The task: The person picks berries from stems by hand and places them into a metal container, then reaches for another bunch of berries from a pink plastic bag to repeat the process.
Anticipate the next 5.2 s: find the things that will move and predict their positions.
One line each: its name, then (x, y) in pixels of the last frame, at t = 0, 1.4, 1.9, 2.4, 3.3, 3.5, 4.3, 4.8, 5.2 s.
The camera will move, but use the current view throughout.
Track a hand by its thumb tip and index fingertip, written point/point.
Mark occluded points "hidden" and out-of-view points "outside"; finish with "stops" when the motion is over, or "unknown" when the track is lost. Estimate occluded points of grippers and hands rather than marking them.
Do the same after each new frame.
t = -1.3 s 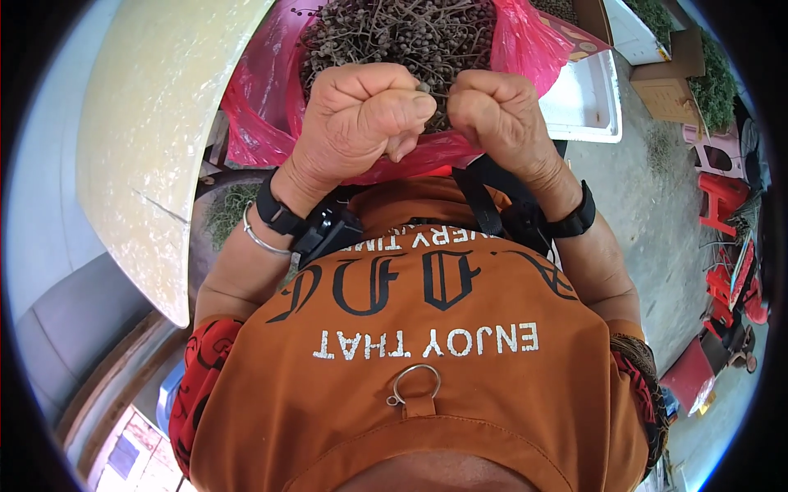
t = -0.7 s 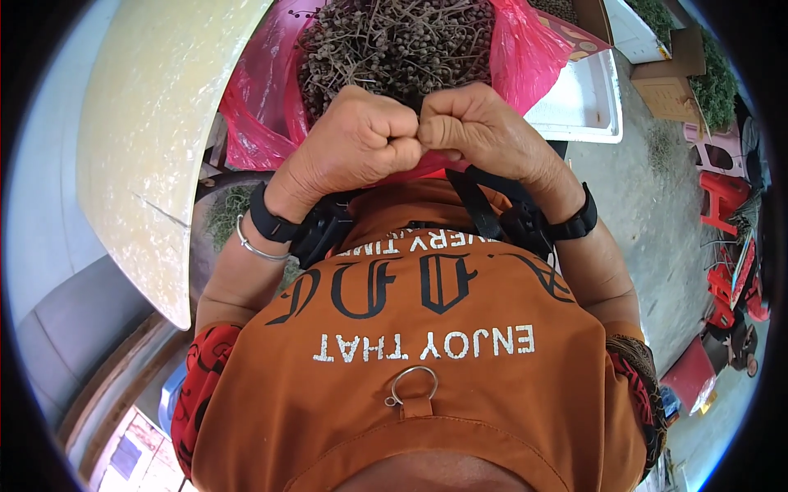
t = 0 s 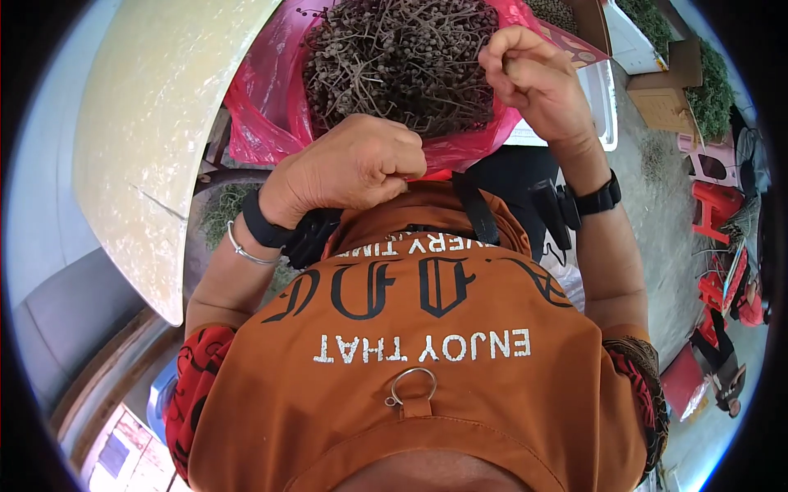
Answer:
berry sprig: hidden (490, 77) (464, 77) (479, 111) (465, 160) (462, 128) (457, 148) (456, 109) (451, 123)
left hand: (421, 183)/(401, 176) (454, 103)/(447, 85) (483, 103)/(476, 100) (479, 131)/(465, 132) (450, 160)/(432, 161) (453, 143)/(445, 153) (458, 143)/(448, 149) (436, 110)/(432, 122) (447, 121)/(435, 125)
right hand: (509, 55)/(501, 55) (500, 81)/(494, 80) (479, 77)/(480, 71) (476, 104)/(475, 105) (461, 157)/(461, 163) (459, 147)/(468, 148) (458, 153)/(475, 146) (487, 111)/(486, 121) (457, 114)/(463, 131)

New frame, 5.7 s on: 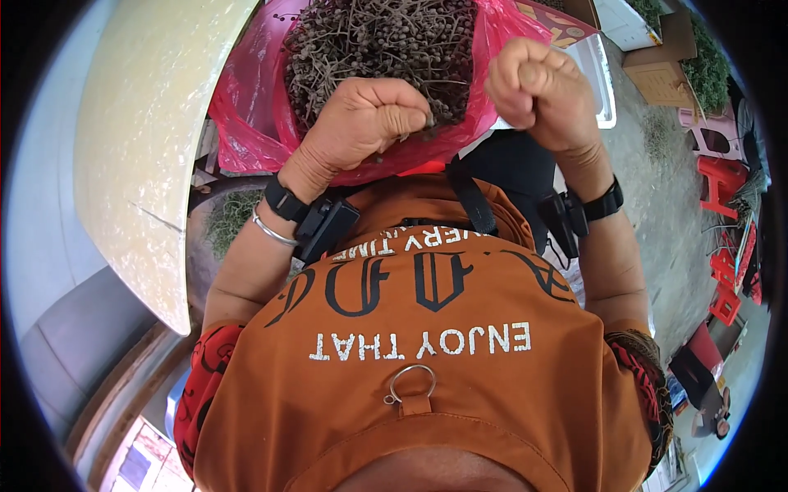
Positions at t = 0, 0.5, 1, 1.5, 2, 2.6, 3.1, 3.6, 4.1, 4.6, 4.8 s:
berry sprig: hidden hidden hidden hidden hidden (410, 86) (426, 95) (448, 97) (445, 112) (404, 87) (408, 86)
left hand: (425, 119)/(428, 121) (423, 100)/(428, 103) (431, 161)/(428, 159) (442, 179)/(440, 173) (432, 154)/(427, 142) (420, 95)/(420, 89) (429, 103)/(428, 95) (439, 111)/(436, 105) (438, 112)/(431, 106) (419, 95)/(422, 94) (419, 92)/(424, 92)
right hand: (503, 75)/(502, 94) (420, 114)/(441, 110) (466, 143)/(473, 139) (436, 48)/(441, 50) (466, 82)/(473, 81) (492, 130)/(488, 131) (441, 91)/(439, 86) (463, 84)/(460, 101) (448, 113)/(462, 120) (496, 89)/(494, 101) (468, 83)/(468, 91)

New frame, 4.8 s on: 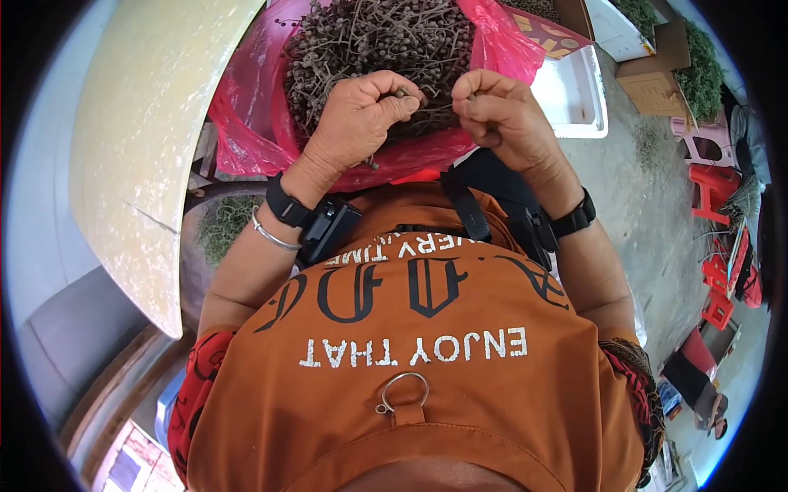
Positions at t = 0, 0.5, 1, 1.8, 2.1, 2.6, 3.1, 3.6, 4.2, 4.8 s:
berry sprig: (404, 95) (414, 101) (417, 107) (438, 150) (407, 157) (409, 145) hidden hidden hidden hidden
berry sprig: hidden hidden hidden hidden hidden hidden (446, 126) (430, 123) (468, 111) hidden
left hand: (414, 101)/(420, 101) (413, 105)/(417, 108) (426, 119)/(419, 119) (429, 152)/(424, 145) (406, 152)/(400, 147) (407, 144)/(396, 139) (431, 135)/(429, 126) (412, 133)/(411, 125) (436, 132)/(420, 93) (431, 139)/(424, 134)
right hand: (463, 92)/(463, 101) (415, 120)/(433, 117) (487, 121)/(487, 128) (445, 159)/(446, 157) (469, 147)/(474, 144) (453, 101)/(452, 92) (452, 111)/(453, 114) (528, 145)/(513, 155) (472, 101)/(469, 98) (439, 135)/(444, 127)

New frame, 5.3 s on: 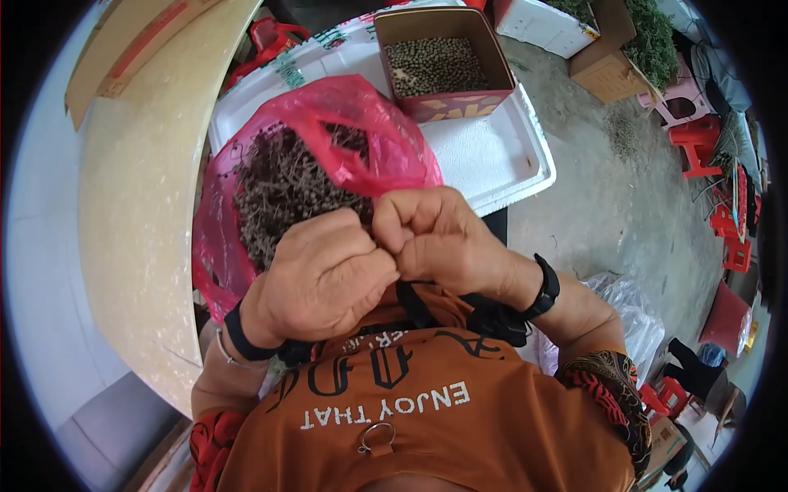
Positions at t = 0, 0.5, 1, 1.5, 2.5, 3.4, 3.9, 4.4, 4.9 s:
left hand: (392, 265)/(385, 261) (398, 179)/(385, 177) (389, 198)/(373, 192) (327, 217)/(316, 214) (333, 227)/(319, 229) (340, 238)/(326, 237) (329, 241)/(315, 240) (341, 249)/(327, 248) (320, 244)/(308, 245)
right hand: (399, 257)/(402, 247) (394, 203)/(411, 171) (441, 87)/(448, 100) (448, 66)/(440, 65) (464, 119)/(455, 115) (439, 76)/(438, 71) (443, 81)/(442, 83) (468, 80)/(463, 81) (445, 87)/(438, 86)

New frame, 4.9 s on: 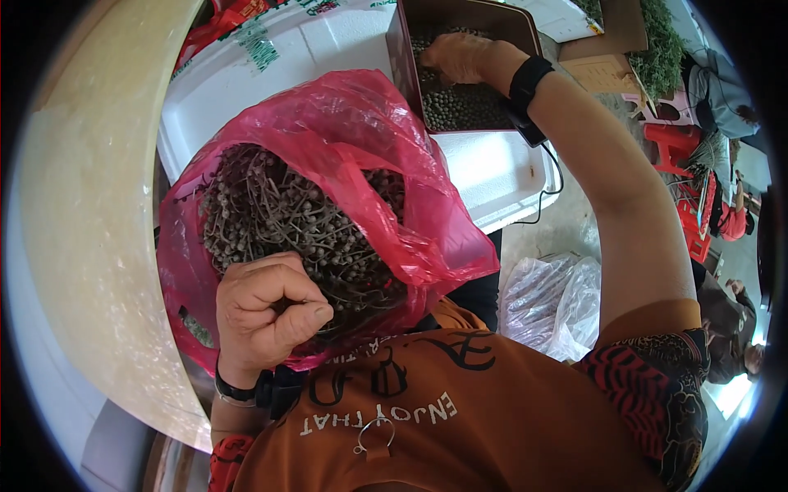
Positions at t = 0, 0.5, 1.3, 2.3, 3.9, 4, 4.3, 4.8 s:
small green berry: hidden hidden (517, 63) (513, 99) (456, 240) (457, 238) (457, 245) (390, 298)
left hand: (332, 308)/(314, 305) (341, 323)/(323, 315) (374, 366)/(356, 363) (420, 353)/(407, 345) (438, 56)/(442, 54) (446, 59)/(449, 58) (433, 214)/(447, 211) (387, 304)/(389, 288)
right hand: (444, 69)/(435, 66) (466, 58)/(463, 60) (524, 61)/(519, 60) (519, 96)/(512, 94) (458, 239)/(460, 238) (460, 236)/(462, 237) (463, 240)/(469, 238) (398, 295)/(415, 296)

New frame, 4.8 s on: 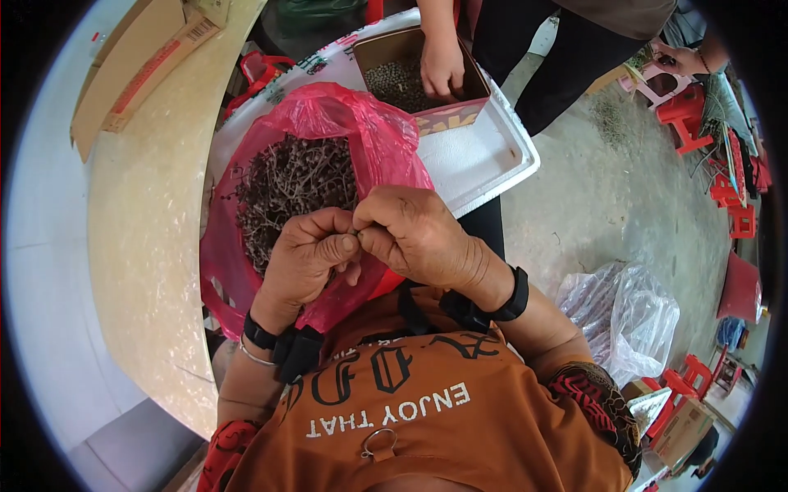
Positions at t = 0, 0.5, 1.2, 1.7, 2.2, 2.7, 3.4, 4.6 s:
left hand: (350, 235)/(360, 233) (363, 255)/(364, 259) (366, 254)/(365, 263) (367, 267)/(370, 269) (372, 271)/(372, 278) (369, 236)/(374, 243) (364, 239)/(374, 240) (361, 240)/(372, 243)
right hand: (363, 232)/(369, 224) (369, 254)/(375, 246) (371, 257)/(379, 251) (375, 267)/(382, 261) (378, 271)/(382, 268) (380, 238)/(382, 238) (412, 206)/(413, 203) (377, 239)/(380, 237)

